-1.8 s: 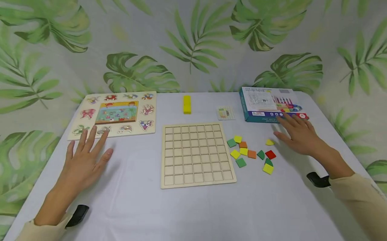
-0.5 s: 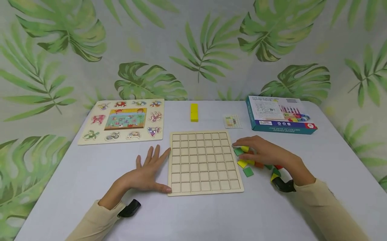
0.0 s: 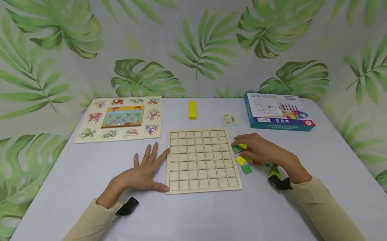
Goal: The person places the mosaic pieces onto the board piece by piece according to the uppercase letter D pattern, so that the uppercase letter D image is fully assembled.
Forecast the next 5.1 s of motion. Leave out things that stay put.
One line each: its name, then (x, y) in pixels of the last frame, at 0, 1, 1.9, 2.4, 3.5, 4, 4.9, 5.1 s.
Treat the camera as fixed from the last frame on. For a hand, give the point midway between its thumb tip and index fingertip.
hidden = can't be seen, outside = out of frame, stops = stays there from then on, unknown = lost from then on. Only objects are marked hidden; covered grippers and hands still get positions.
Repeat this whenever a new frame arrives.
green square mosaic tile: (237, 149) (235, 144) (204, 143) (187, 142) (182, 143) stops
right hand: (237, 151) (236, 145) (205, 144) (189, 143) (187, 147) (196, 147) (242, 168) (245, 172)

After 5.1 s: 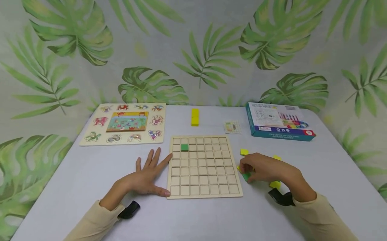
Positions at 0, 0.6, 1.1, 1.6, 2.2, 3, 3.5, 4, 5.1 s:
green square mosaic tile: (247, 177) (248, 177) (246, 176) (236, 164) (211, 152) (195, 148) stops
right hand: (246, 178) (248, 179) (247, 177) (236, 166) (212, 153) (197, 149) (194, 149) (194, 149) (240, 165)

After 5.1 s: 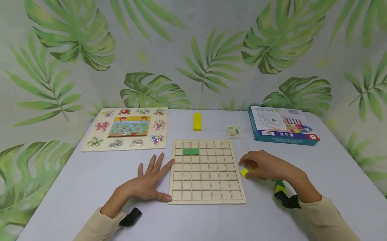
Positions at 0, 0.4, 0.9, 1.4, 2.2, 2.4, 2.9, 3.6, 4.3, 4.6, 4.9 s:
yellow square mosaic tile: (244, 172) (245, 172) (244, 170) (235, 162) (212, 155) (208, 154) (203, 152) stops
right hand: (244, 169) (245, 173) (245, 172) (236, 163) (213, 156) (210, 154) (205, 153) (206, 152) (229, 158) (245, 160) (251, 166)

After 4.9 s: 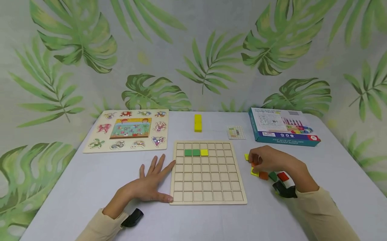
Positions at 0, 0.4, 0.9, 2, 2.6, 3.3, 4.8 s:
yellow square mosaic tile: (248, 157) (248, 157) (248, 157) (228, 154) (217, 153) (197, 157) (189, 160)
right hand: (252, 167) (249, 159) (248, 159) (229, 156) (218, 154) (199, 158) (203, 165)

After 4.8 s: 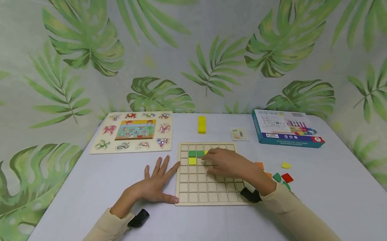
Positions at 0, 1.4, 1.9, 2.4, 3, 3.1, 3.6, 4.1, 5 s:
yellow square mosaic tile: hidden (258, 173) (259, 173) (256, 169) (237, 158) (232, 158) (205, 160) (195, 166) (194, 167)
right hand: (207, 166) (258, 175) (258, 176) (254, 172) (237, 160) (232, 159) (205, 162) (196, 168) (199, 171)

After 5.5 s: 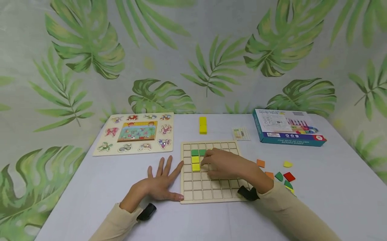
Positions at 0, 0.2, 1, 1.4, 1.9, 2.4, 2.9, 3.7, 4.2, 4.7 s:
yellow square mosaic tile: (290, 190) (290, 190) (290, 190) (290, 190) (290, 190) (290, 190) (290, 190) (287, 190) (263, 177) (224, 169)
right hand: (207, 170) (221, 167) (251, 165) (255, 165) (258, 165) (267, 162) (279, 171) (284, 192) (265, 177) (227, 169)

